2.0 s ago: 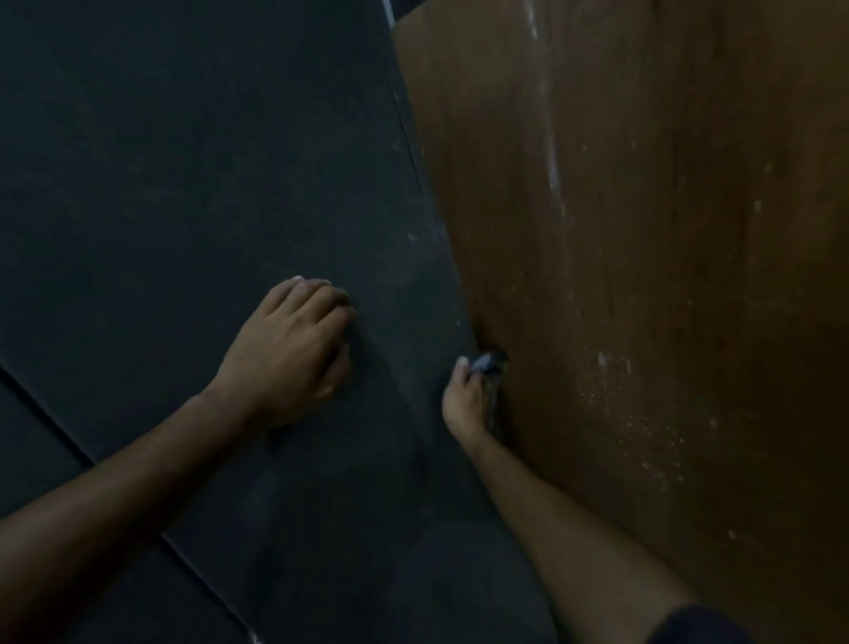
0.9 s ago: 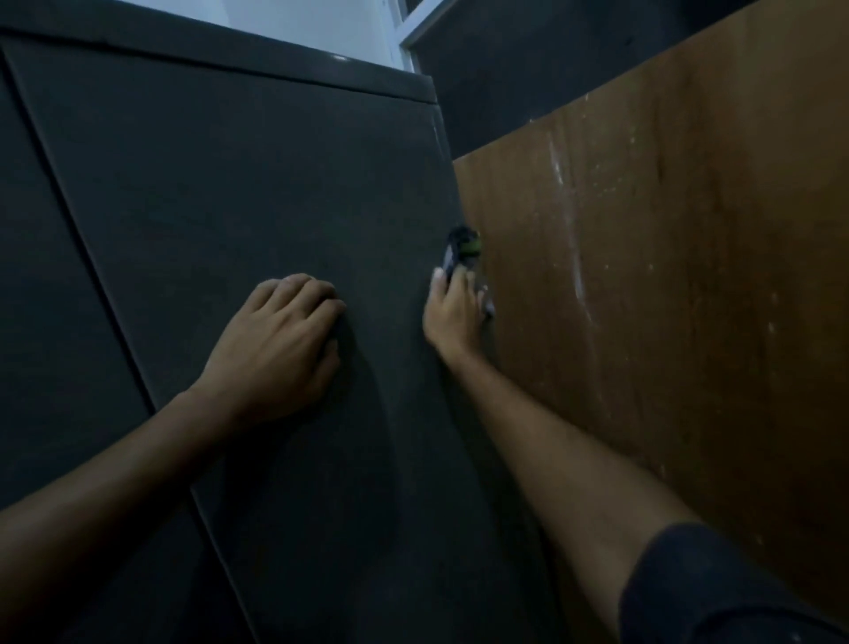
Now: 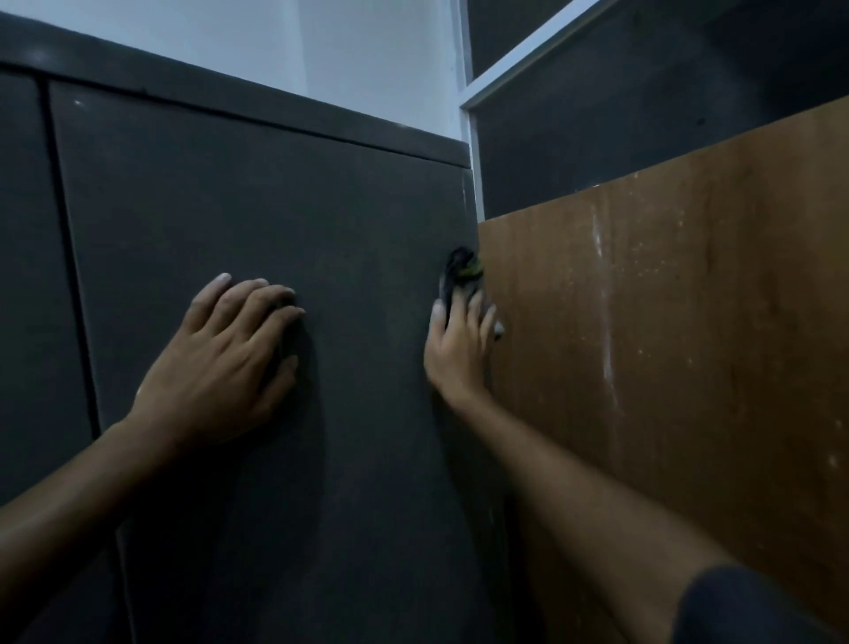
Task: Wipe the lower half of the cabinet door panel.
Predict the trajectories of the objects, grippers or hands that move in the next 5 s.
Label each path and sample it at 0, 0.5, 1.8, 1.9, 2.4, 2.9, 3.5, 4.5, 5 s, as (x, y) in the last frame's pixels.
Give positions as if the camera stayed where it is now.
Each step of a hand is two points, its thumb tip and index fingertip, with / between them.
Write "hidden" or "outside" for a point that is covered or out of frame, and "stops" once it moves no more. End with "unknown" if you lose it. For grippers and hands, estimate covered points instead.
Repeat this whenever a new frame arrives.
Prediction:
grey and green rag: (464, 285) (476, 292) (298, 164) (156, 201) (250, 321) (253, 369) (259, 364) (295, 277) (373, 374)
left hand: (293, 355)/(285, 310) (287, 343)/(272, 294) (136, 282)/(96, 216) (126, 276)/(85, 209) (273, 328)/(219, 289) (282, 357)/(252, 348) (164, 323)/(204, 304) (224, 194)/(262, 181) (338, 229)/(341, 257)
right hand: (441, 305)/(456, 290) (459, 304)/(472, 280) (270, 180)/(289, 158) (157, 243)/(174, 207) (259, 297)/(250, 277) (263, 314)/(265, 316) (327, 298)/(306, 312) (262, 280)/(324, 288) (390, 287)/(360, 316)

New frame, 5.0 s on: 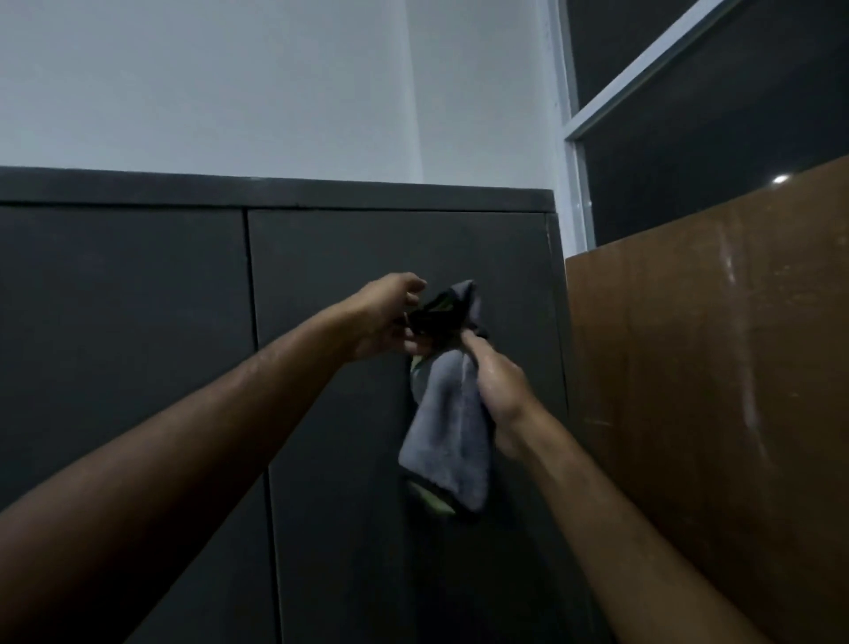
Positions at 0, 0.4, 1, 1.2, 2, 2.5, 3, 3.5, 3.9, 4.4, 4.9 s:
grey and green rag: (447, 405) (449, 448) (442, 456) (424, 408) (377, 257) (365, 226) (437, 209) (520, 213) (537, 211) (560, 351) (445, 414)
left hand: (421, 286)/(426, 307) (424, 385)/(438, 426) (412, 438)/(423, 399) (398, 368)/(400, 359) (264, 303)/(254, 271) (255, 308)/(239, 262) (330, 302)/(312, 256) (354, 320)/(328, 267) (356, 321)/(330, 267) (346, 317)/(331, 270) (271, 362)/(280, 324)
right hand: (458, 333)/(436, 357) (452, 375)/(451, 391) (455, 436)/(456, 413) (426, 383)/(438, 382) (349, 257)/(358, 243) (323, 226)/(334, 197) (400, 206)/(413, 180) (486, 204)/(498, 180) (504, 198)/(516, 179) (527, 338)/(552, 317) (421, 442)/(413, 404)

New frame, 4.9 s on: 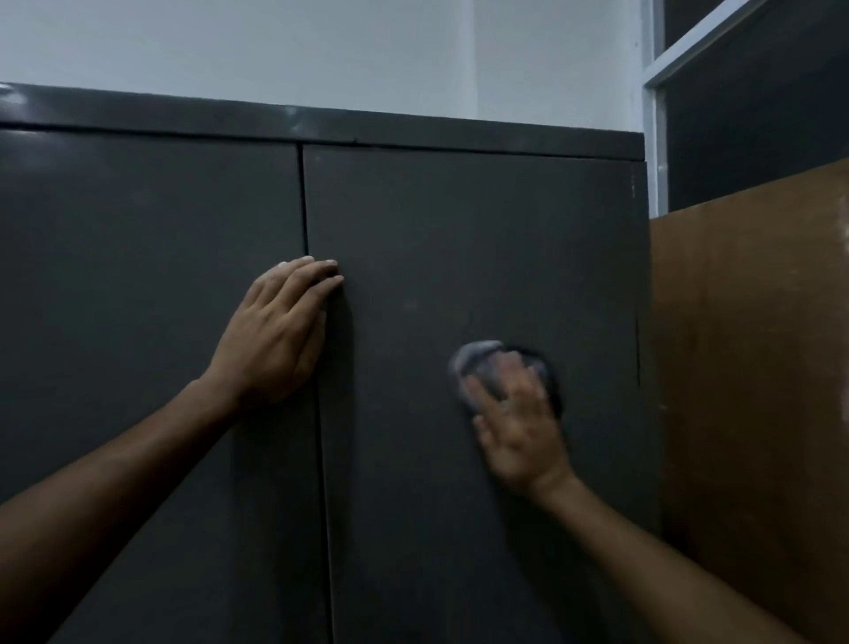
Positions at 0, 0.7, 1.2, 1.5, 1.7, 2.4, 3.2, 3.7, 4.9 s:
grey and green rag: (504, 382) (320, 241) (273, 192) (18, 331) (155, 175) outside outside outside outside
left hand: (323, 313)/(333, 274) (45, 328)/(56, 277) outside outside outside outside outside outside outside
right hand: (476, 410)/(469, 370) (269, 252)/(289, 215) (211, 192)/(246, 154) outside (96, 179)/(124, 128) outside outside outside outside

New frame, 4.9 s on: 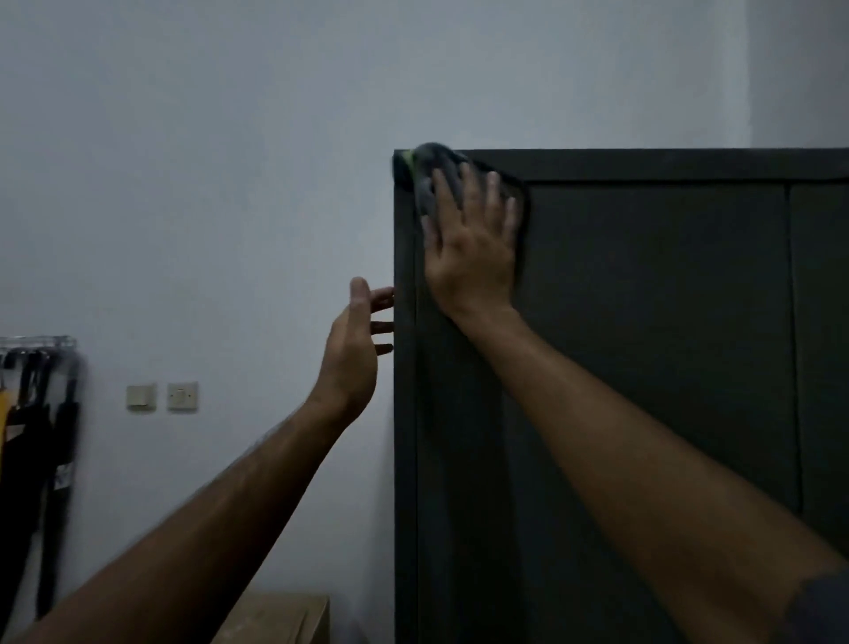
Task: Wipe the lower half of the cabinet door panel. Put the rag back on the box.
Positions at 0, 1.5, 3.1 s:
grey and green rag: (458, 199) (112, 587) outside
left hand: (355, 283)/(395, 288) (91, 550)/(92, 567) outside/(142, 622)
right hand: (430, 221)/(442, 182) (146, 578)/(157, 542) outside

